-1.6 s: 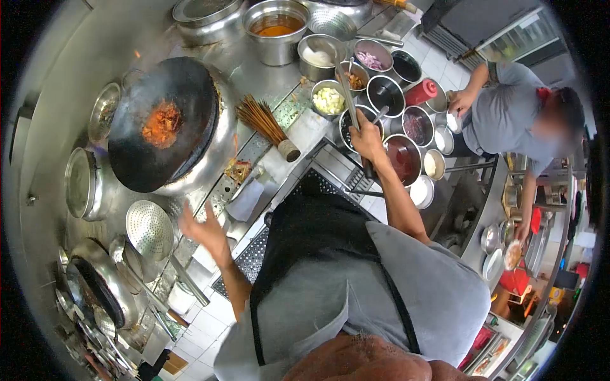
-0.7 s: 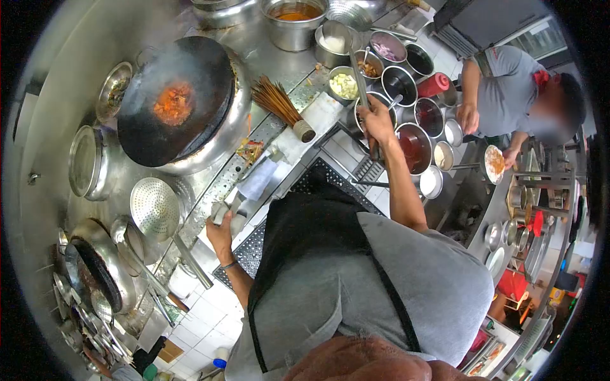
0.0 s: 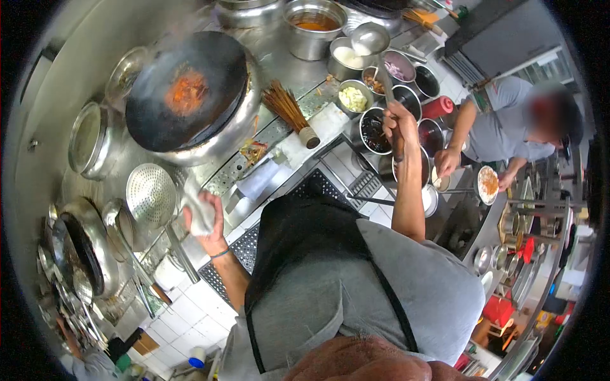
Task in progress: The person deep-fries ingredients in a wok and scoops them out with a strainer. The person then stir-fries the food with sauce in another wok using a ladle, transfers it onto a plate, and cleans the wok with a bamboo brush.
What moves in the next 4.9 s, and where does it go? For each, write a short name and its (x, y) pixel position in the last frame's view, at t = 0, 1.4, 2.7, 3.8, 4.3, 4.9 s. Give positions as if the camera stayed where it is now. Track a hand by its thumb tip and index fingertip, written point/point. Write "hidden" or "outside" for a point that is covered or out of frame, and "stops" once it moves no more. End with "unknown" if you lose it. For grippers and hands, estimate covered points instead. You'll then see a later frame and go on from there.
black wok: (187, 91) (189, 109) (190, 105) (198, 114) (188, 98) (185, 99)
long metal ladle with wooden handle: (385, 81) (227, 82) (232, 94) (325, 31) (349, 48) (267, 65)
small white cloth: (198, 208) (205, 147) (202, 142) (229, 177) (207, 142) (199, 138)
left hand: (185, 209)/(195, 186) (199, 135)/(205, 134) (199, 131)/(204, 132) (221, 163)/(225, 165) (198, 132)/(205, 133) (195, 120)/(199, 125)
right hand: (391, 105)/(391, 107) (237, 80)/(223, 78) (246, 105)/(234, 93) (332, 63)/(334, 40) (355, 53)/(353, 54) (295, 95)/(288, 69)

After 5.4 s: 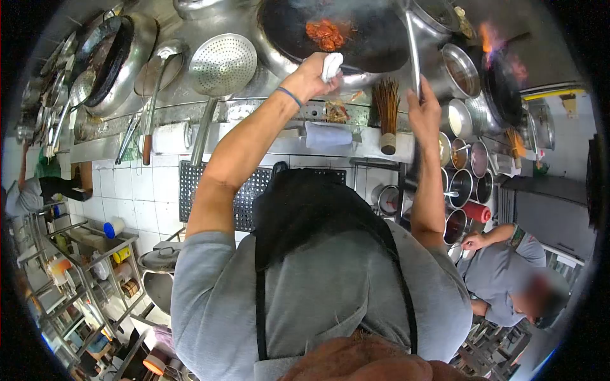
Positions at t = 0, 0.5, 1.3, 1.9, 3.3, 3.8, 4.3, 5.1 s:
black wok: (335, 31) (335, 30) (344, 37) (358, 56) (360, 323) (360, 324) stops
long metal ladle with wooden handle: (415, 62) (385, 55) (405, 69) (396, 127) outside (333, 377) (336, 379) outside
small white cloth: (331, 67) (333, 77) (336, 105) (310, 123) (321, 291) (319, 296) (324, 293) (331, 295)
left hand: (332, 59)/(339, 62) (334, 69)/(338, 72) (340, 94)/(340, 93) (319, 112)/(319, 117) (325, 297)/(323, 296) (323, 301)/(320, 299) (328, 299)/(327, 297) (333, 300)/(333, 300)
right hand: (410, 95)/(417, 77) (395, 69)/(391, 52) (400, 55)/(401, 65) (402, 127)/(390, 127) outside (330, 376)/(329, 374) (331, 376)/(331, 375) outside

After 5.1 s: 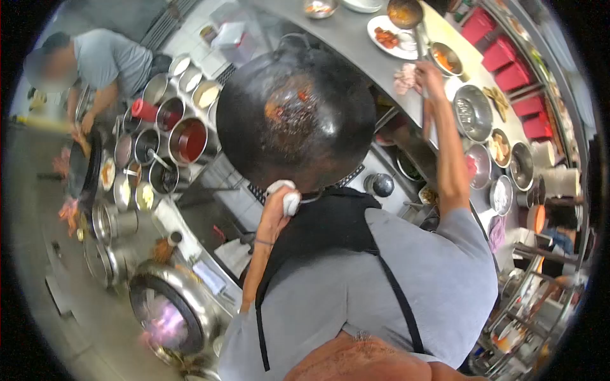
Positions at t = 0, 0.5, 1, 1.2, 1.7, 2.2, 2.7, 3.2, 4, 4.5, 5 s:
black wok: (295, 120) (301, 124) (309, 131) (313, 127) (313, 130) (287, 133) (217, 176) (171, 291) (164, 319) stops
long metal ladle with wooden handle: (419, 57) (348, 126) (328, 149) (351, 131) (408, 68) (408, 66) (403, 66) (172, 182) (161, 298) (159, 298) (186, 376)
small white cloth: (288, 198) (303, 190) (307, 191) (304, 192) (305, 199) (292, 220) (251, 284) (222, 319) (196, 322) (238, 308) (242, 309)
left hand: (292, 189)/(291, 191) (306, 180)/(307, 181) (310, 179)/(311, 181) (307, 178)/(308, 180) (312, 186)/(313, 189) (301, 203)/(304, 205) (241, 277)/(244, 276) (205, 328)/(208, 325) (186, 331)/(187, 327) (234, 311)/(235, 322) (241, 311)/(240, 325)
right hand: (417, 63)/(415, 66) (347, 137)/(345, 131) (336, 156)/(330, 157) (365, 141)/(352, 138) (406, 76)/(405, 69) (408, 80)/(407, 71) (399, 70)/(396, 65) (209, 205)/(199, 188) (162, 291)/(167, 295) (168, 285)/(170, 285) (189, 371)/(190, 369)

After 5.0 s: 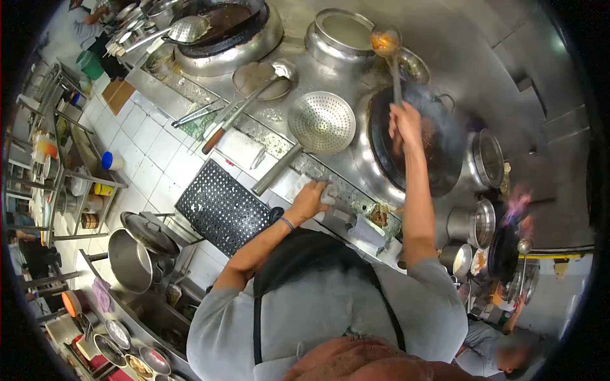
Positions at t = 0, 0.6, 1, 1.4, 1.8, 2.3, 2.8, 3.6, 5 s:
long metal ladle with wooden handle: (397, 93) (391, 58) (453, 139) (460, 190) (441, 187) (381, 60) (367, 44) hidden (413, 175)
small white cloth: (327, 195) (325, 193) (311, 195) stops
bamboo wok brush: (415, 236) (415, 236) (415, 236) (415, 236) (415, 236) hidden hidden hidden (457, 229)
left hand: (328, 207)/(327, 184) (322, 206)/(321, 184) (413, 203)/(417, 191) (419, 192)/(412, 189) (407, 195)/(415, 185) (294, 182)/(298, 173) (229, 184)/(231, 177) (239, 169)/(242, 162) (410, 176)/(415, 187)
right hand: (394, 106)/(391, 109) (405, 60)/(395, 62) (467, 152)/(462, 154) (445, 230)/(454, 218) (429, 216)/(431, 207) (377, 68)/(377, 73) (376, 49)/(371, 46) (313, 116)/(309, 114) (453, 244)/(454, 234)

